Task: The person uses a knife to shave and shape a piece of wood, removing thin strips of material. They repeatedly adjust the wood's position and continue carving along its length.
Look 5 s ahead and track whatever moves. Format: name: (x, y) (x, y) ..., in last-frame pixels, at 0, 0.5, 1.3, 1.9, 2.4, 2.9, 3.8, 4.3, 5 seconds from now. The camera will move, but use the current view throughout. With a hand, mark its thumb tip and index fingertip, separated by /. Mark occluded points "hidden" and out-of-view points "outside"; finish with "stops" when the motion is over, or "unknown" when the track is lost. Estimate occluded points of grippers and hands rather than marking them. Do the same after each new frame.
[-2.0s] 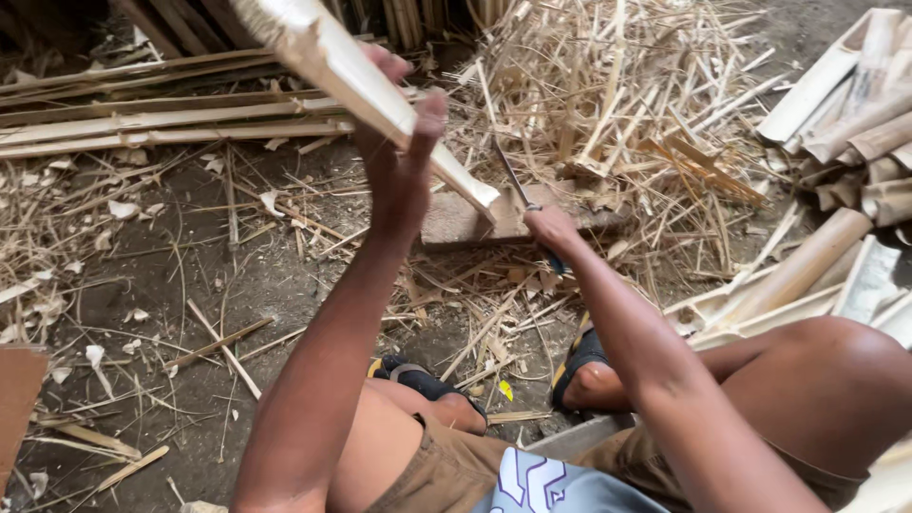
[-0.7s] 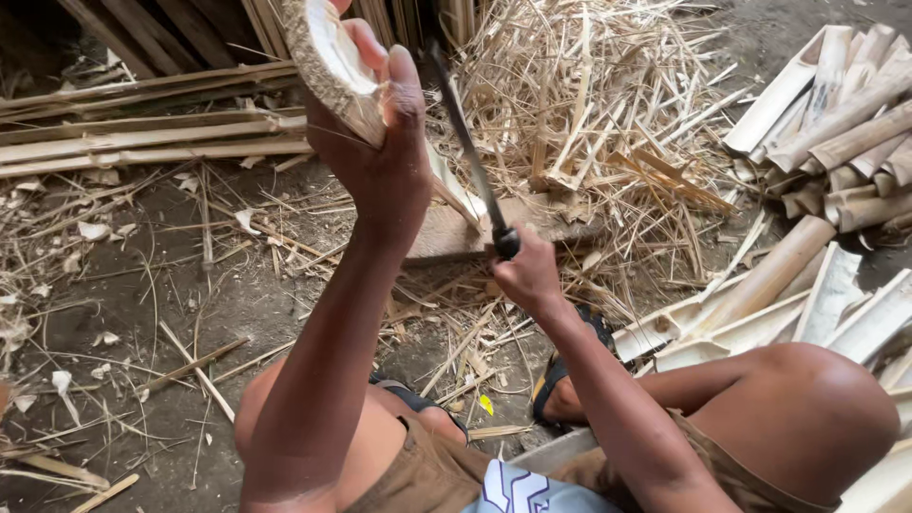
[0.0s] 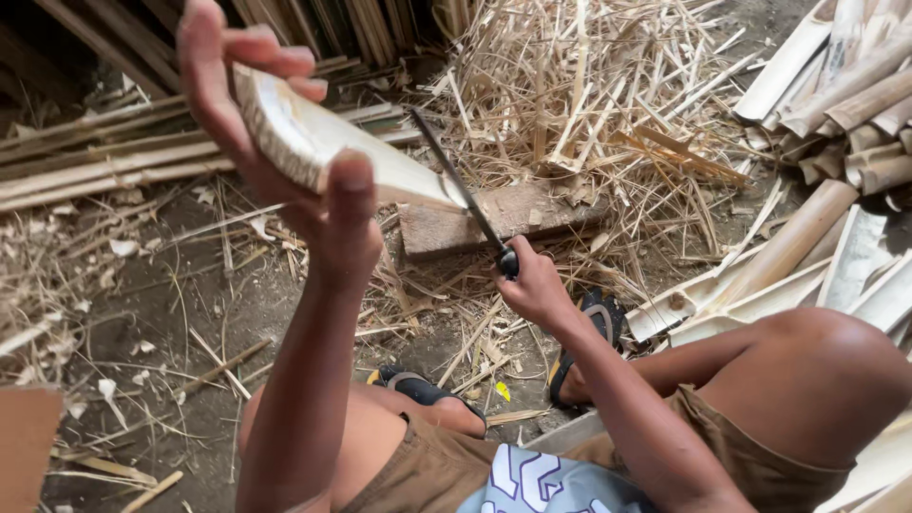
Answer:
split bamboo piece: (342, 150) (415, 225) (415, 232) (384, 216) (339, 194) (324, 187) (350, 200) (311, 190) (369, 167)
long black-handled knife: (470, 202) (477, 219) (437, 193) (444, 202) (452, 205) (465, 207) (454, 235) (460, 227) (448, 193)
left hand: (354, 146)/(226, 33) (397, 246)/(337, 189) (396, 252)/(320, 183) (356, 203)/(271, 131) (283, 178)/(214, 105) (221, 198)/(148, 104) (285, 220)/(215, 147) (220, 177)/(154, 101) (271, 39)/(240, 12)
right hand: (497, 273)/(504, 259) (499, 309)/(508, 291) (487, 311)/(498, 288) (494, 279)/(501, 267) (477, 265)/(483, 255) (481, 265)/(488, 258) (473, 301)/(477, 278) (492, 281)/(495, 265) (471, 269)/(477, 264)

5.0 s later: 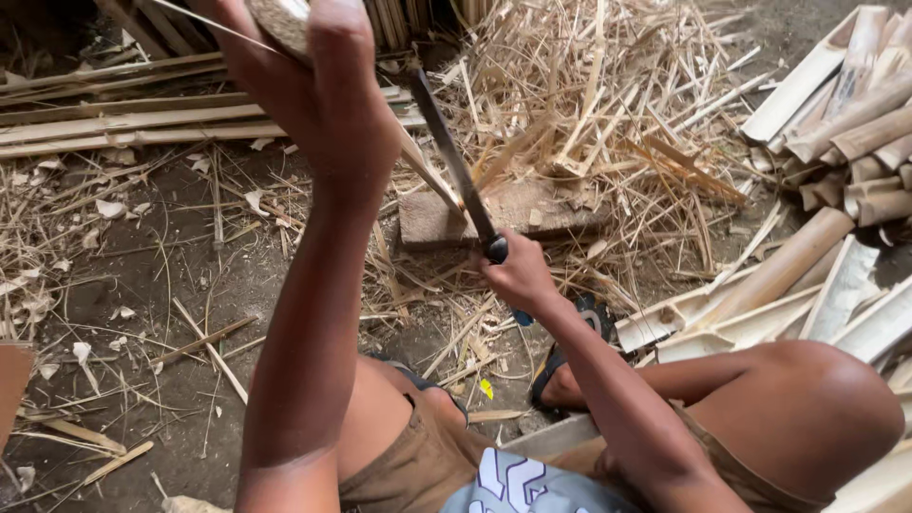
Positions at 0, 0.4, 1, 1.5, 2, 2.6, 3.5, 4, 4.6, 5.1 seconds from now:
split bamboo piece: (399, 140) (403, 131) (394, 146) (393, 127) (346, 126) (446, 227) (412, 204) (351, 166) (324, 133) (357, 128)
long black-handled knife: (463, 178) (470, 190) (469, 208) (476, 181) (488, 223) (439, 162) (378, 201) (384, 183) (458, 179) (530, 120)
left hand: outside outside (324, 9)/(327, 45) (273, 16)/(266, 2) (291, 106)/(230, 22) (444, 279)/(368, 193) (382, 233)/(311, 168) (306, 160)/(256, 110) (236, 106)/(215, 71) (270, 94)/(275, 75)
right hand: (479, 257)/(485, 253) (491, 254)/(495, 252) (491, 264)/(498, 260) (483, 254)/(489, 246) (498, 282)/(508, 275) (497, 299)/(512, 281) (484, 304)/(486, 279) (468, 273)/(472, 251) (480, 248)/(480, 235) (486, 237)/(499, 229)

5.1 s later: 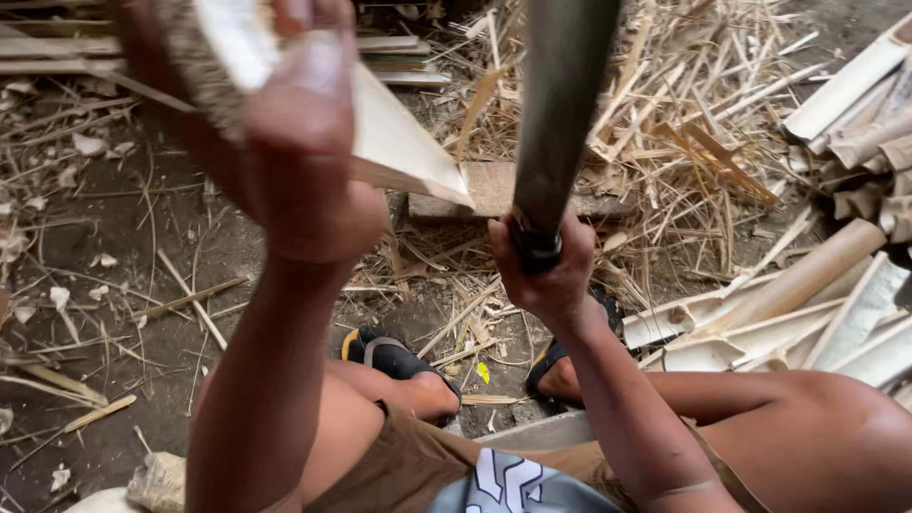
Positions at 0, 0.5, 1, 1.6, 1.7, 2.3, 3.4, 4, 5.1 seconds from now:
split bamboo piece: (370, 128) (329, 111) (305, 116) (333, 100) (333, 111) (372, 197) (262, 161) (301, 177) (283, 150)
long black-handled knife: (556, 114) (483, 125) (426, 169) (516, 210) (519, 210) (466, 183) (485, 207) (417, 165) (495, 207)
left hand: (273, 86)/(279, 61) (246, 52)/(258, 37) (200, 62)/(227, 27) (145, 37)/outside (143, 79)/outside (222, 224)/(346, 148) outside/(99, 113) (72, 190)/(184, 110) (75, 172)/(118, 85)
right hand: (497, 236)/(512, 228) (483, 242)/(491, 232) (473, 265)/(479, 248) (517, 274)/(521, 265) (522, 271)/(529, 268) (503, 294)/(515, 280) (510, 247)/(508, 234) (458, 264)/(463, 245) (512, 266)/(511, 260)

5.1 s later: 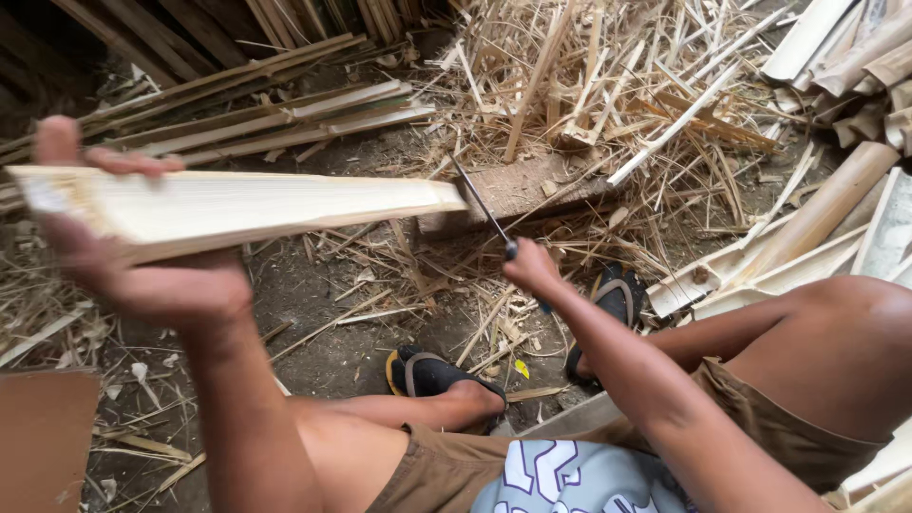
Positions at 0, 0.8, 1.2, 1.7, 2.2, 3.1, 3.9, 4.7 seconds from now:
split bamboo piece: (249, 204) (272, 187) (258, 182) (251, 199) (203, 133) (265, 130) (206, 125) (264, 138)
long black-handled knife: (489, 214) (444, 226) (461, 219) (480, 221) (387, 182) (429, 200) (523, 213) (477, 129)
left hand: (75, 257)/(103, 181) (150, 166)/(129, 129) (75, 174)/(106, 135) (74, 194)/(86, 147) (244, 119)/(84, 158) (82, 61)/(38, 83) (250, 123)/(137, 92) (224, 106)/(234, 89)
right hand: (516, 267)/(516, 261) (474, 283)/(468, 262) (483, 265)/(480, 249) (506, 268)/(505, 251) (451, 288)/(455, 271) (461, 264)/(463, 255) (530, 265)/(537, 262) (484, 225)/(493, 219)

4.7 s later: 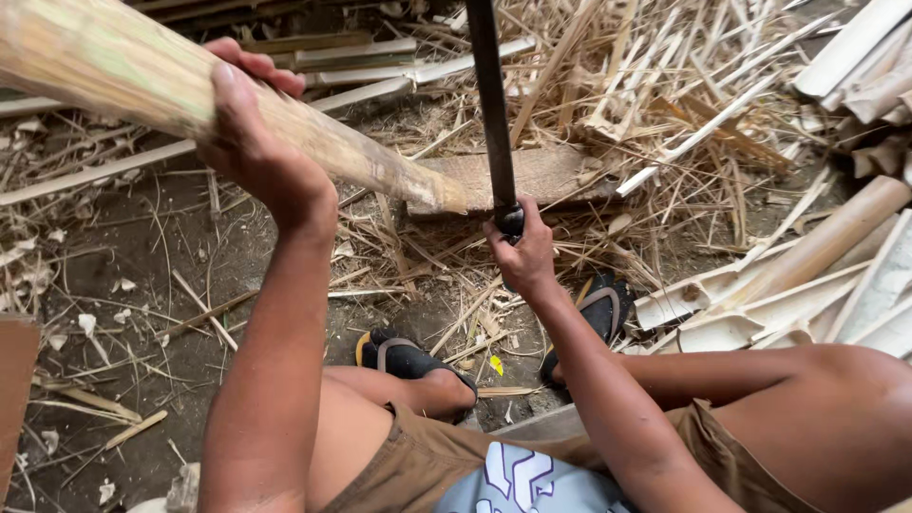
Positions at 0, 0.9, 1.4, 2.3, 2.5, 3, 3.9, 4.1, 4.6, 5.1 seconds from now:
split bamboo piece: (271, 121) (225, 153) (251, 127) (250, 133) (253, 140) (256, 141) (384, 288) (379, 275) (243, 147) (262, 143)
long black-handled knife: (494, 128) (462, 188) (468, 179) (530, 96) (489, 170) (624, 100) (505, 214) (472, 194) (526, 208) (549, 189)
left hand: (228, 81)/(241, 61) (241, 117)/(226, 97) (288, 103)/(263, 85) (292, 104)/(259, 85) (298, 104)/(260, 83) (308, 107)/(273, 85) (407, 284)/(398, 269) (421, 283)/(405, 231) (306, 172)/(290, 129) (383, 162)/(351, 135)
right hand: (488, 230)/(498, 224) (475, 249)/(481, 248) (482, 258)/(488, 249) (500, 185)/(515, 186) (487, 229)/(496, 228) (507, 206)/(517, 212) (489, 280)/(498, 283) (476, 273)/(485, 275) (517, 270)/(528, 270) (544, 253)/(555, 249)

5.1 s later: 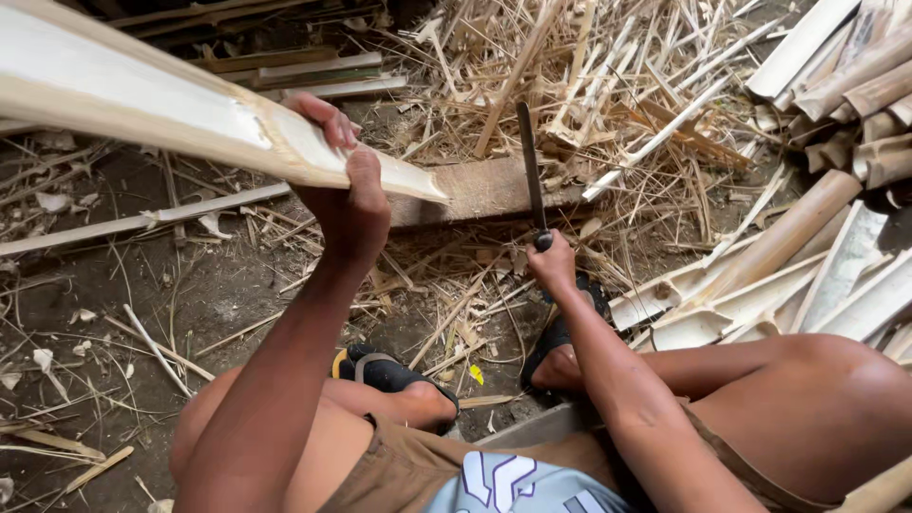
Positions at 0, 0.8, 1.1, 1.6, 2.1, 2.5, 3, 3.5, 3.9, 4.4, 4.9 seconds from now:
split bamboo piece: (242, 128) (271, 224) (261, 236) (254, 199) (235, 180) (215, 161) (198, 107) (211, 116) (197, 131) (297, 230) (269, 206)
long black-handled knife: (533, 178) (406, 235) (313, 231) (425, 177) (444, 182) (436, 208) (454, 137) (454, 144) (456, 199) (347, 209) (436, 181)
left hand: (366, 147)/(333, 120) (247, 222)/(132, 155) (226, 244)/(106, 189) (212, 210)/(73, 155) (154, 195)/(28, 134) (145, 160)/(32, 79) (251, 109)/(153, 47) (257, 114)/(144, 68) (213, 123)/(127, 53) (180, 278)/(93, 220) (163, 262)/(86, 208)
right hand: (529, 242)/(540, 237) (441, 295)/(442, 272) (444, 308)/(442, 281) (456, 255)/(458, 240) (463, 240)/(466, 223) (448, 247)/(450, 222) (459, 238)/(465, 234) (467, 247)/(474, 243) (476, 260)/(487, 254) (437, 281)/(439, 257) (457, 244)/(460, 230)

